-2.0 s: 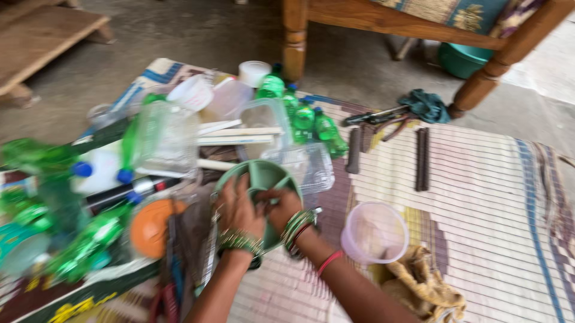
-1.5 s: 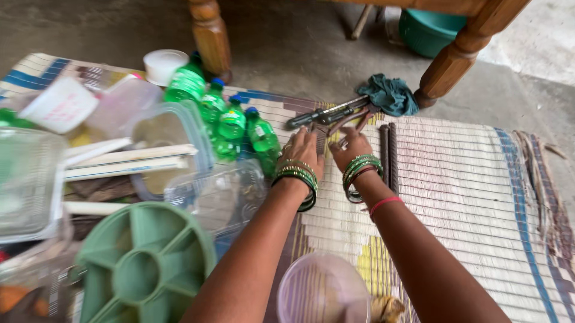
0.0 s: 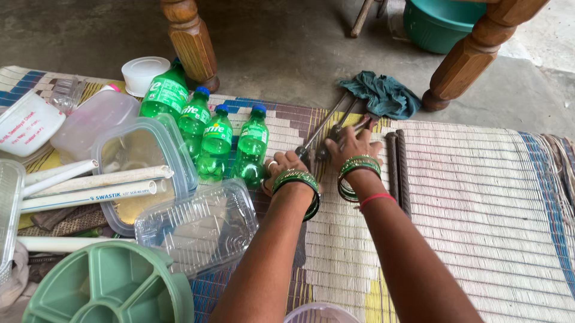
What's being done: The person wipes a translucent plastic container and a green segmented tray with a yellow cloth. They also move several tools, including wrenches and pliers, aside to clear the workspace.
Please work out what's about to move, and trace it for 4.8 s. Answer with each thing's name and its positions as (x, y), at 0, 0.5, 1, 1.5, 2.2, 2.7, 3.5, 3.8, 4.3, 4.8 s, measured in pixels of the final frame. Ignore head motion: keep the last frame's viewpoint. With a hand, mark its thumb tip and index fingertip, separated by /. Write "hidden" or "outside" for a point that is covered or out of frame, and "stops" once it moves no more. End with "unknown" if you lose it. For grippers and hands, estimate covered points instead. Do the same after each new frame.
long black-handled screwdriver: (316, 133) (312, 129) (299, 131) (295, 131) (274, 132) (192, 118) outside outside outside outside
bunch of pliers and short screwdriver: (352, 124) (349, 131) (342, 127) (340, 150) (396, 157) (287, 157) outside outside (8, 262) (8, 283)
left hand: (322, 189)/(286, 157) (314, 182)/(283, 161) (303, 183)/(271, 162) (303, 186)/(276, 169) (281, 195)/(248, 169) (212, 193)/(186, 174) outside outside outside (28, 307)/outside
right hand: (329, 141)/(340, 131) (341, 166)/(337, 158) (313, 139)/(315, 118) (333, 179)/(356, 162) (387, 191)/(424, 170) (276, 174)/(288, 160) outside/(26, 256) outside/(23, 251) outside/(43, 232) (8, 272)/(34, 237)

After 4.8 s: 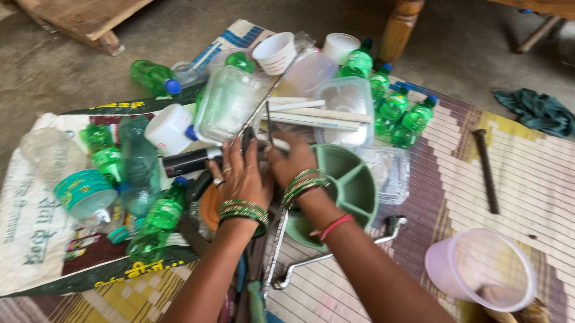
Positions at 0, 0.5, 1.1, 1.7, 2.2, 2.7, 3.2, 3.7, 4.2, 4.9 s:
translucent pink plastic container: (481, 269) (481, 269) (481, 269) (481, 269) (481, 269) (485, 267) (552, 232) outside outside outside
bunch of pliers and short screwdriver: (262, 157) (244, 173) stops
dark metal rod with flat head: (487, 171) (487, 171) (442, 153) (391, 119) (388, 137) stops
small green Sprite bottle: (413, 123) (413, 123) (423, 117) (384, 101) (378, 110) stops
left hand: (270, 176)/(251, 141) (408, 162)/(402, 124) (403, 164)/(418, 135) (380, 143)/(372, 121) (429, 189)/(416, 159) (453, 239)/(434, 227) (491, 214)/(506, 191) (550, 198)/(542, 167) outside/(564, 163) (568, 210)/(563, 178)
right hand: (269, 150)/(277, 135) (429, 149)/(449, 128) (432, 151)/(447, 129) (381, 131)/(382, 122) (423, 173)/(419, 164) (468, 245)/(474, 224) (570, 213)/(518, 227) outside outside (572, 205)/outside

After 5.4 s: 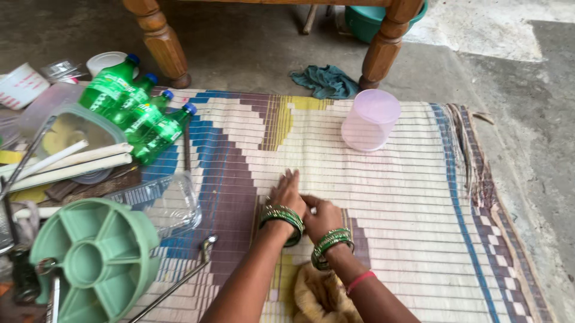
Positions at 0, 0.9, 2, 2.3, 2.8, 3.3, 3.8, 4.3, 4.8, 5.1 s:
green segmented round tray: (90, 262) (90, 262) (90, 262) (90, 262) (90, 262) (90, 262) (106, 245) (49, 252) (225, 263) (235, 272)
yellow cloth: (322, 296) hidden (347, 302) (284, 299) (262, 268) (230, 238) (167, 209) (148, 198) (303, 192) (254, 222)
dark teal cloth: (325, 82) (325, 82) (357, 170) (263, 199) (311, 202) (364, 238) stops
left hand: (293, 197)/(295, 168) (290, 175)/(286, 142) outside/(329, 291) (252, 289)/(249, 272) (225, 267)/(214, 246) (211, 252)/(208, 240) (117, 280)/(108, 257) (122, 267)/(73, 250) (202, 259)/(179, 217) (221, 239)/(229, 194)
right hand: (304, 207)/(302, 199) (318, 101)/(336, 83) (362, 171)/(364, 154) (299, 225)/(283, 206) (326, 250)/(328, 213) (226, 242)/(237, 211) (144, 234)/(169, 202) (131, 229)/(121, 195) (285, 216)/(303, 192) (232, 276)/(244, 215)

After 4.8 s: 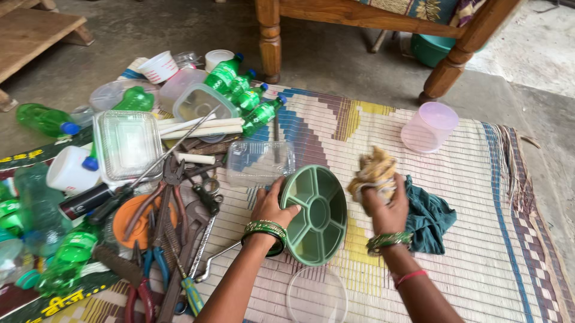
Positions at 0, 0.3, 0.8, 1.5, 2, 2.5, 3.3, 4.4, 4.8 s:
green segmented round tray: (314, 214) (322, 222) (326, 223) (329, 220) (325, 222) (328, 224) (333, 215) (323, 228) (326, 228)
yellow cloth: (374, 175) (333, 192) (332, 195) (339, 194) (336, 207) (337, 209) (306, 232) (333, 193) (338, 205)
left hand: (297, 210)/(279, 178) (311, 198)/(321, 165) (311, 213)/(322, 193) (308, 213)/(328, 171) (308, 212)/(333, 175) (307, 216)/(336, 178) (319, 191)/(322, 176) (319, 199)/(322, 180) (325, 200)/(331, 183)
right hand: (365, 186)/(378, 173) (322, 223)/(334, 181) (329, 216)/(330, 199) (338, 207)/(338, 187) (340, 197)/(338, 184) (336, 217)/(338, 198) (313, 240)/(308, 223) (335, 218)/(330, 204) (325, 216)/(327, 213)

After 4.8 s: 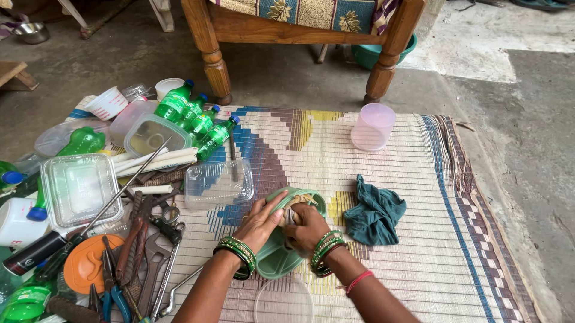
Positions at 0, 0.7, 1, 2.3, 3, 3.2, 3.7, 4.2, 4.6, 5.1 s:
green segmented round tray: (283, 236) (285, 230) (289, 231) (251, 244) (250, 242) (251, 239) (250, 237) (251, 241) (244, 240) (245, 236)
yellow cloth: (295, 211) (295, 219) (302, 207) (254, 231) (265, 225) (268, 228) (279, 222) (285, 222) (250, 208) (291, 188)
left hand: (279, 209)/(285, 191) (283, 205)/(289, 188) (287, 204)/(293, 189) (242, 208)/(251, 196) (255, 207)/(263, 196) (250, 204)/(258, 194) (246, 201)/(250, 193) (252, 204)/(257, 196) (239, 201)/(242, 188) (231, 199)/(236, 190)
right hand: (283, 224)/(285, 220) (288, 215)/(292, 208) (299, 222)/(295, 212) (250, 225)/(253, 214) (258, 225)/(259, 216) (273, 241)/(274, 224) (271, 240)/(271, 226) (269, 241)/(282, 225) (266, 226)/(261, 201) (285, 203)/(292, 183)

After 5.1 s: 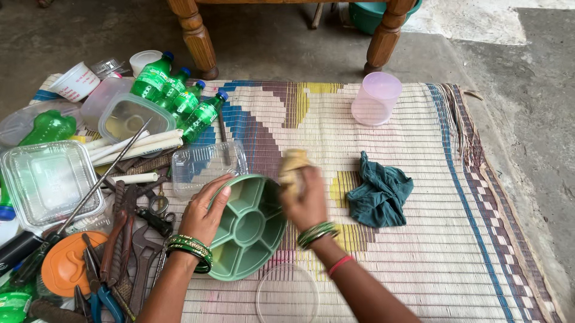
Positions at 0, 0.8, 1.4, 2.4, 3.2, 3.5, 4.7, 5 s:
green segmented round tray: (244, 228) (239, 232) (237, 250) (238, 238) (238, 237) (245, 238) (235, 244) (231, 239)
yellow cloth: (293, 172) (265, 197) (246, 214) (265, 203) (261, 198) (267, 220) (252, 226) (286, 232)
left hand: (227, 188)/(231, 177) (222, 196)/(227, 183) (235, 188)/(233, 188) (232, 192)/(235, 185) (228, 189)/(231, 183) (244, 194)/(247, 189) (225, 200)/(231, 190) (198, 195)/(200, 189)
right hand: (287, 189)/(293, 167) (251, 222)/(259, 209) (250, 235)/(238, 209) (255, 223)/(265, 209) (255, 211)/(260, 190) (269, 236)/(265, 210) (259, 237)/(259, 214) (284, 231)/(294, 211)

